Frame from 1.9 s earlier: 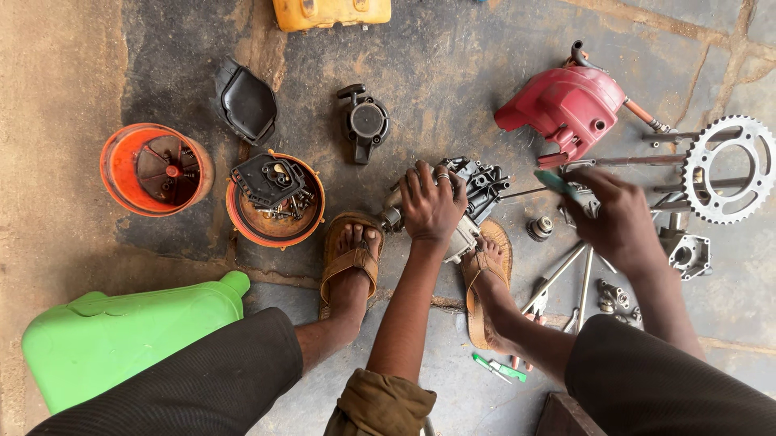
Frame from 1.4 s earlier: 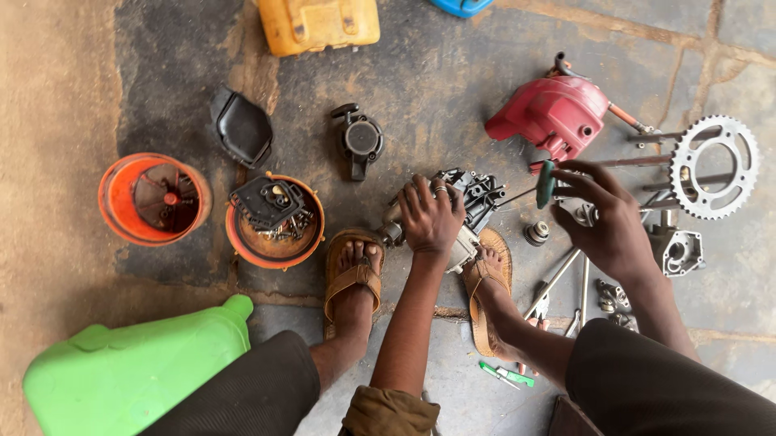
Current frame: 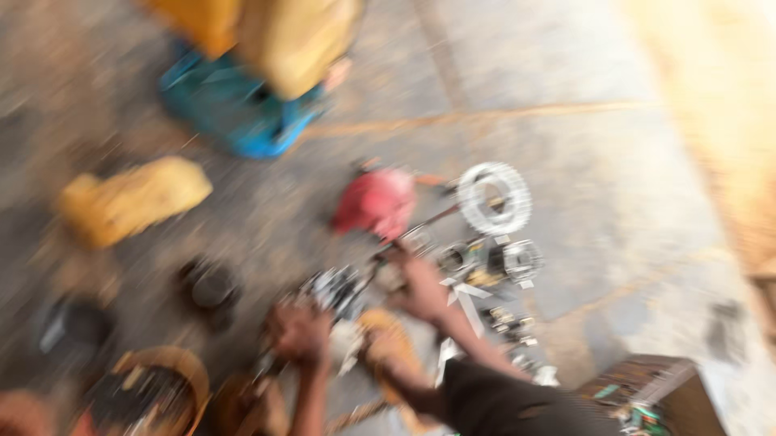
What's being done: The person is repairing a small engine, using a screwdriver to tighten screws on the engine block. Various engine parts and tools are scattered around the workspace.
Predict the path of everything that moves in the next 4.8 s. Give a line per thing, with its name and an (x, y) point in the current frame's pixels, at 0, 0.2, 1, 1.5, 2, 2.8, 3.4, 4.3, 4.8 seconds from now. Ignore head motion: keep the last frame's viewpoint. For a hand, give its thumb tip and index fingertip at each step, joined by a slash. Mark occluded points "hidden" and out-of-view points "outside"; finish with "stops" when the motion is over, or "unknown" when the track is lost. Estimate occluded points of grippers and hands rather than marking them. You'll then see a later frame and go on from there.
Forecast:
green T-handle screwdriver: (383, 257) (383, 263) (385, 257) (383, 264) (376, 254) (375, 276) (382, 277) stops
small metal engine block: (323, 317) (340, 312) (341, 309) (328, 315) (323, 319) (322, 324) stops
left hand: (306, 299)/(289, 304) (312, 289)/(305, 294) (311, 292)/(305, 297) (312, 292)/(296, 297) (305, 300)/(289, 302) (303, 303)/(295, 309) stops
right hand: (386, 289)/(381, 258) (400, 279)/(377, 257) (393, 279)/(379, 273) (394, 273)/(382, 268) (385, 280)/(374, 270) (390, 283)/(375, 273) (369, 289)/(373, 280) stops

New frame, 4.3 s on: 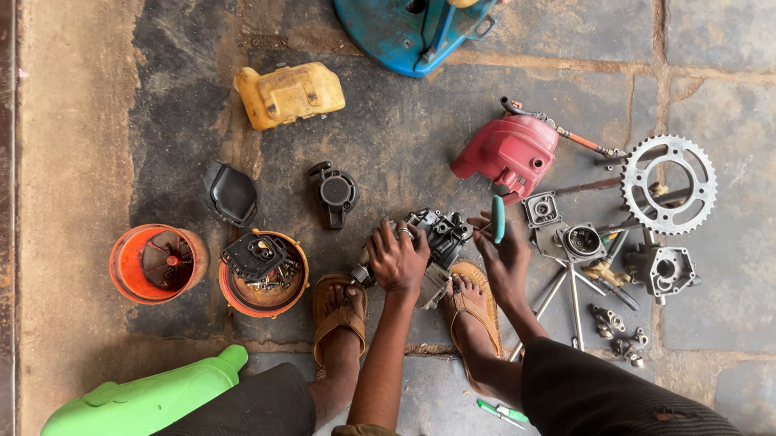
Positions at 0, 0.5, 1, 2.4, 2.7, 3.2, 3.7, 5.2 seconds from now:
green T-handle screwdriver: (496, 220) (500, 220) (506, 223) (505, 219) (504, 213) (501, 214) (506, 220) (532, 226)

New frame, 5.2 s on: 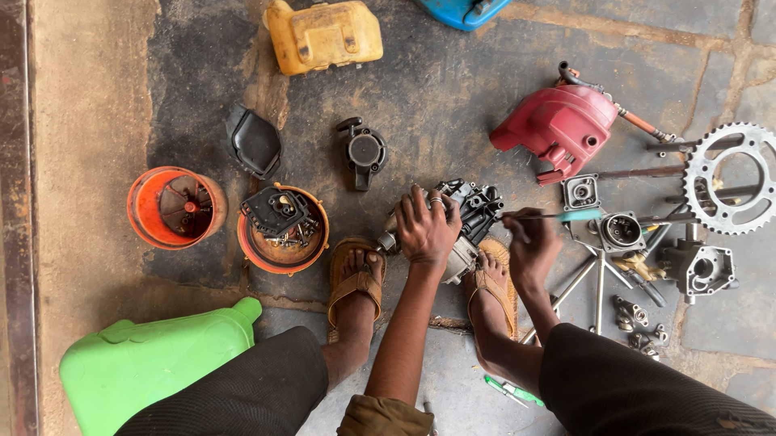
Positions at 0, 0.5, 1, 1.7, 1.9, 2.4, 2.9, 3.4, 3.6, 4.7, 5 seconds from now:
green T-handle screwdriver: (570, 216) (548, 173) (293, 194) (399, 133) (498, 159) (558, 155) (529, 140) (539, 136) (536, 136) (497, 170) (493, 168)
small metal engine block: (451, 224) (442, 215) (444, 203) (451, 209) (454, 209) (447, 218) stops
left hand: (441, 196)/(429, 193) (450, 191)/(431, 179) (443, 184)/(424, 179) (456, 184)/(435, 175) (460, 183)/(437, 172) (441, 190)/(425, 191) (448, 189)/(426, 185) stops
right hand: (512, 217)/(519, 211) (455, 205)/(452, 195) (283, 235)/(278, 225) (353, 197)/(349, 185) (448, 192)/(450, 169) (556, 157)/(528, 154) (528, 148)/(513, 148) (538, 146)/(525, 148) (538, 148)/(526, 146) (515, 140)/(527, 140) (507, 130)/(520, 135)

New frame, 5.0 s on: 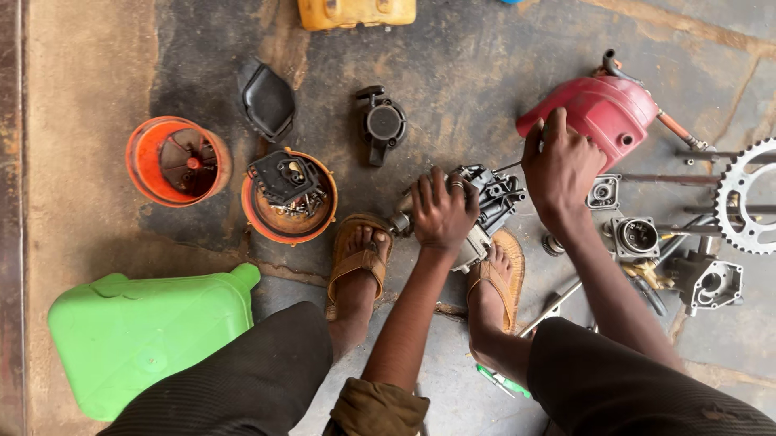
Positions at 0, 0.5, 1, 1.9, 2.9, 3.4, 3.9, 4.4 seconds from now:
green T-handle screwdriver: (519, 162) (528, 155) (538, 142) (565, 147) (548, 147) (557, 141) (555, 146) (538, 154)
right hand: (539, 124)/(551, 130) (528, 140)/(536, 138) (503, 147)/(545, 124) (542, 141)/(578, 145) (563, 163)/(541, 139) (539, 149)/(560, 119) (545, 177)/(546, 128) (568, 154)/(550, 132)

